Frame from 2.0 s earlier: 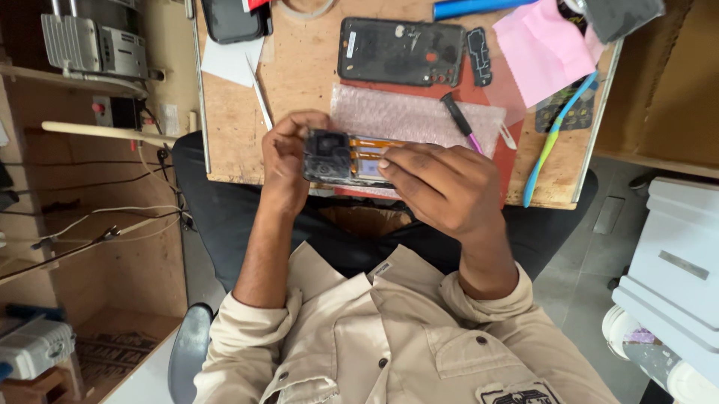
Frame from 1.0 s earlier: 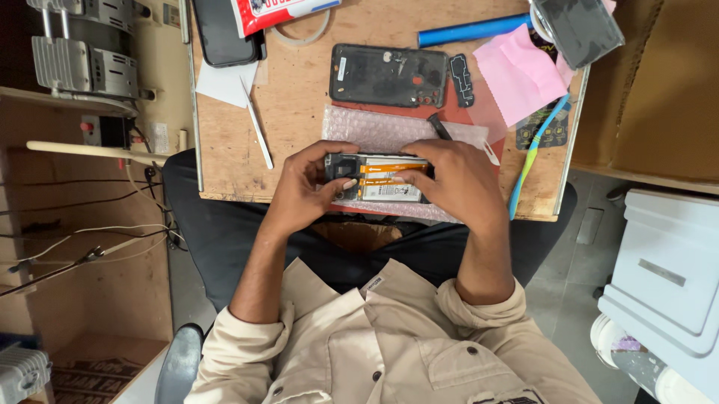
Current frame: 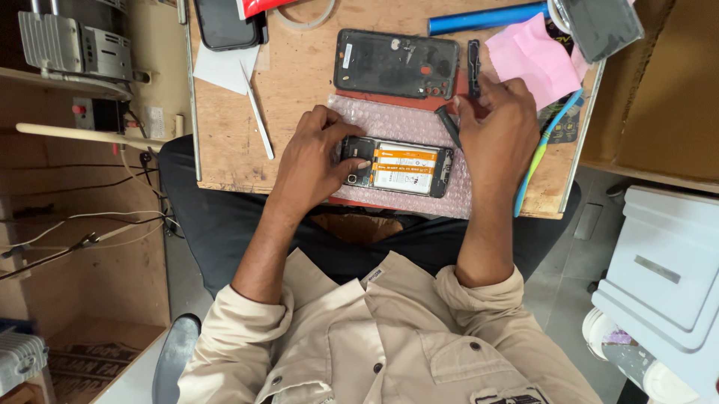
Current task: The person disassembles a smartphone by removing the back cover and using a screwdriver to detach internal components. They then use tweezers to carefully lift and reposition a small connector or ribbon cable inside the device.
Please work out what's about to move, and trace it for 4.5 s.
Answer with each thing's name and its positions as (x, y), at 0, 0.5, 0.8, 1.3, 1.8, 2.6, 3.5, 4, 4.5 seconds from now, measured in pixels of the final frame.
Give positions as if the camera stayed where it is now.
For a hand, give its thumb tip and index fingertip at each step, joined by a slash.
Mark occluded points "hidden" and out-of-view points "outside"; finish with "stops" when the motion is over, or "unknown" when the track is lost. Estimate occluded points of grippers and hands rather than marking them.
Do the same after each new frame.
small black speaker bracket: (474, 67) (419, 81) (388, 74) (388, 74) (388, 74) (388, 74) (382, 76) (380, 80) (378, 90)
phone screen in clear plastic sleeve: (600, 18) (600, 18) (600, 18) (600, 18) (644, 34) (501, 23) (513, 29) stops
left hand: (361, 168)/(359, 131) (361, 168)/(360, 134) (361, 167)/(359, 133) (394, 304)/(411, 271) (380, 364)/(433, 383) (376, 174)/(375, 154) (366, 79)/(358, 75) (356, 78)/(354, 78) (360, 91)/(358, 96)
right hand: (460, 104)/(478, 83) (440, 100)/(445, 86) (427, 104)/(423, 70) (461, 110)/(464, 73) (602, 101)/(626, 55) (506, 105)/(503, 72) (528, 94)/(525, 70) (530, 91)/(526, 72) (522, 95)/(515, 75)

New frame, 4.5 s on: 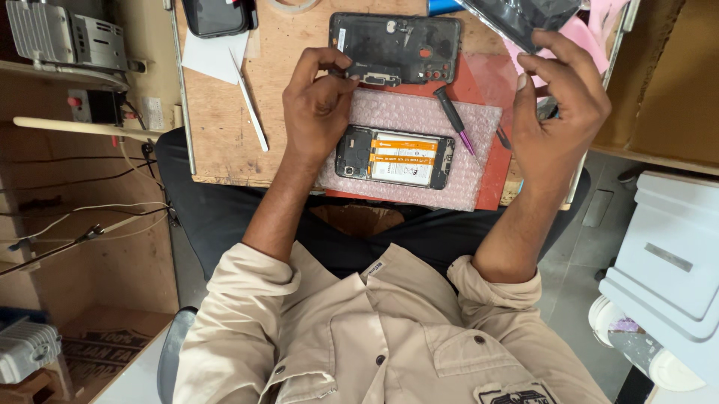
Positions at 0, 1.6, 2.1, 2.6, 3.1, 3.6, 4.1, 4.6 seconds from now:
small black speaker bracket: (376, 79) (384, 63) stops
phone screen in clear plastic sleeve: (519, 11) outside stops
bare phone mid-frame with teal circuit board: hidden hidden hidden hidden (327, 111) (303, 171) (307, 170) (308, 176)
right hand: (530, 83)/(522, 61) (523, 74)/(516, 55) (520, 72)/(517, 47) (515, 72)/(512, 49) (376, 163)/(359, 105) (351, 186)/(325, 145) (353, 188)/(333, 171) (352, 195)/(334, 161)

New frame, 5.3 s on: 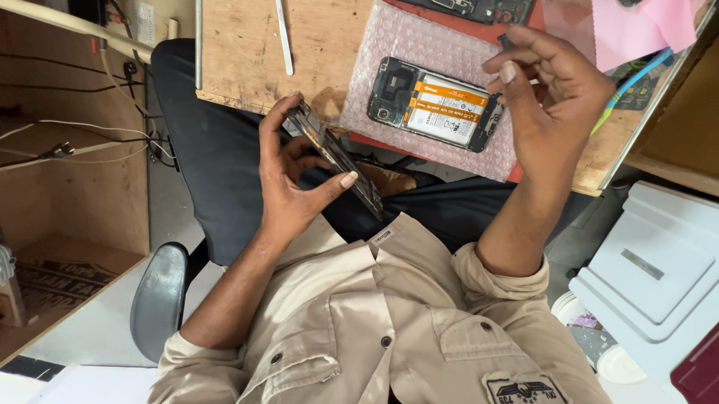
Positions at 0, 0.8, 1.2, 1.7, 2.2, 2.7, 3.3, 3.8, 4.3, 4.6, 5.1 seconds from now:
bare phone mid-frame with teal circuit board: (335, 159) (351, 148) (355, 150) (349, 151) (340, 145) (336, 144) (264, 133) (289, 87) (231, 41) (230, 43) (238, 40)
left hand: (354, 177)/(293, 98) (372, 201)/(327, 131) (374, 181)/(332, 129) (367, 174)/(328, 128) (365, 175)/(318, 123) (362, 175)/(308, 119) (299, 176)/(171, 93) (317, 148)/(307, 131) (262, 106)/(238, 78) (259, 104)/(231, 71) (248, 95)/(217, 57)
right hand: (502, 63)/(512, 34) (351, 179)/(348, 163) (355, 173)/(358, 167) (351, 173)/(357, 162) (349, 172)/(353, 153) (344, 178)/(348, 157) (320, 206)/(316, 120) (320, 180)/(362, 86) (334, 176)/(344, 162) (331, 228)/(347, 221) (340, 213)/(352, 211)

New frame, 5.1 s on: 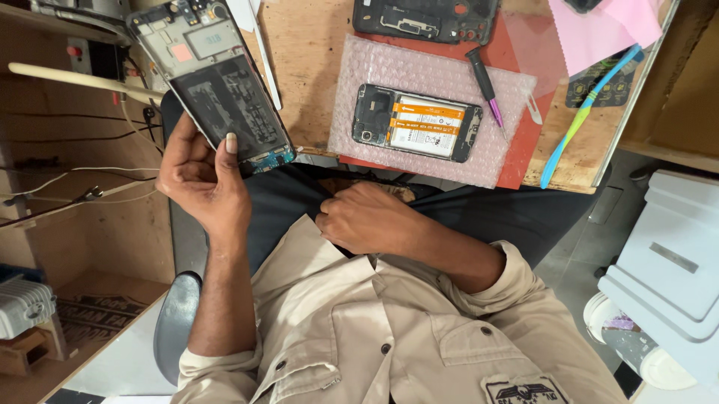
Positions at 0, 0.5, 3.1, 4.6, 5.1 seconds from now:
left hand: (228, 132)/(197, 102) (225, 131)/(192, 102) outside (375, 174)/(381, 117) (372, 163)/(379, 126)
right hand: (330, 230)/(342, 226) (330, 230)/(342, 225) (339, 221)/(345, 217) (414, 169)/(414, 127) (413, 169)/(415, 129)

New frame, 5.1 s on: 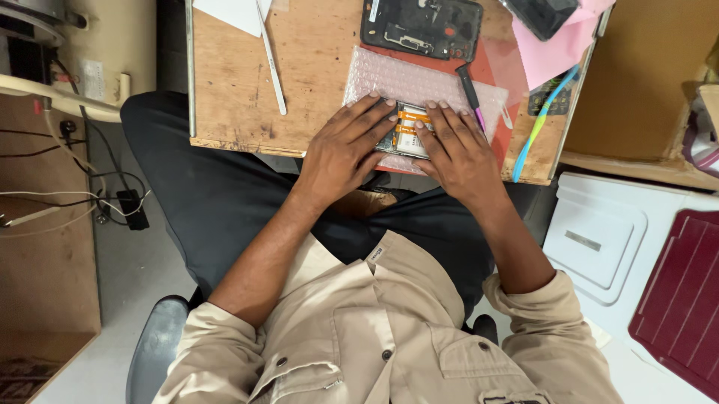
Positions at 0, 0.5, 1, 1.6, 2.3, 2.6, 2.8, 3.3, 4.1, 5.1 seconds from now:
opened smartphone with battery and orange ribbon cables: (409, 129) (410, 129) (386, 123) (278, 148) (284, 177) (295, 183) (297, 184) (302, 186) (298, 189) (297, 198)
silver metal tweezers: (271, 59) (271, 59) (271, 59) (275, 52) (411, 71) (397, 124) (379, 157) (360, 170) (375, 185) (392, 197)
left hand: (380, 156)/(393, 119) (379, 140)/(394, 116) (371, 117)/(367, 107) (255, 148)/(268, 130) (253, 150)/(273, 168) (265, 146)/(285, 175) (266, 133)/(291, 176) (273, 154)/(296, 180) (282, 169)/(291, 184) (278, 184)/(290, 198)
right hand: (414, 163)/(419, 125) (435, 140)/(428, 126) (404, 144)/(413, 127) (269, 48)/(293, 50) (400, 89)/(399, 70) (387, 128)/(402, 113) (369, 172)/(390, 145) (347, 176)/(365, 167) (355, 187)/(366, 168) (351, 202)/(358, 184)

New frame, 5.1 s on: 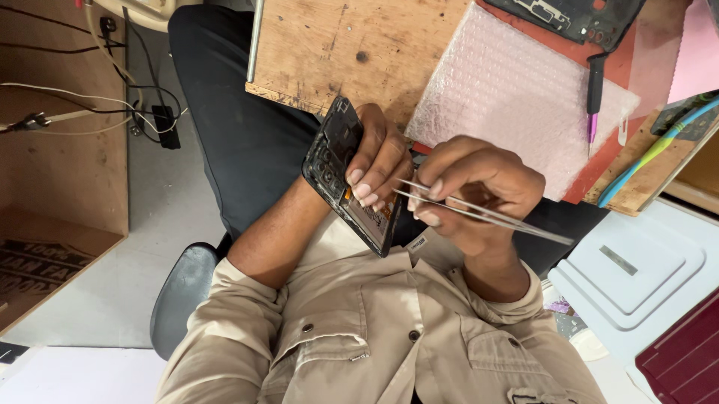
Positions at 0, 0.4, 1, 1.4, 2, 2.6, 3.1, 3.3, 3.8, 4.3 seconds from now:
opened smartphone with battery and orange ribbon cables: (352, 177) (340, 187) (339, 199) (338, 199) (343, 200) (351, 202) stops
silver metal tweezers: (483, 214) (441, 234) (435, 244) (427, 250) (430, 246) (441, 233) (443, 229) stops
left hand: (337, 161)/(347, 180) (336, 174)/(342, 189) (339, 188)/(343, 205) (339, 181)/(341, 205) (314, 172)/(349, 208) (359, 188)/(354, 211) (355, 194)/(358, 208) stops
right hand: (424, 205)/(435, 183) (382, 232)/(403, 212) (370, 247)/(392, 226) (360, 249)/(386, 227) (366, 254)/(384, 228) (379, 246)/(391, 219) (381, 237)/(392, 218) stops

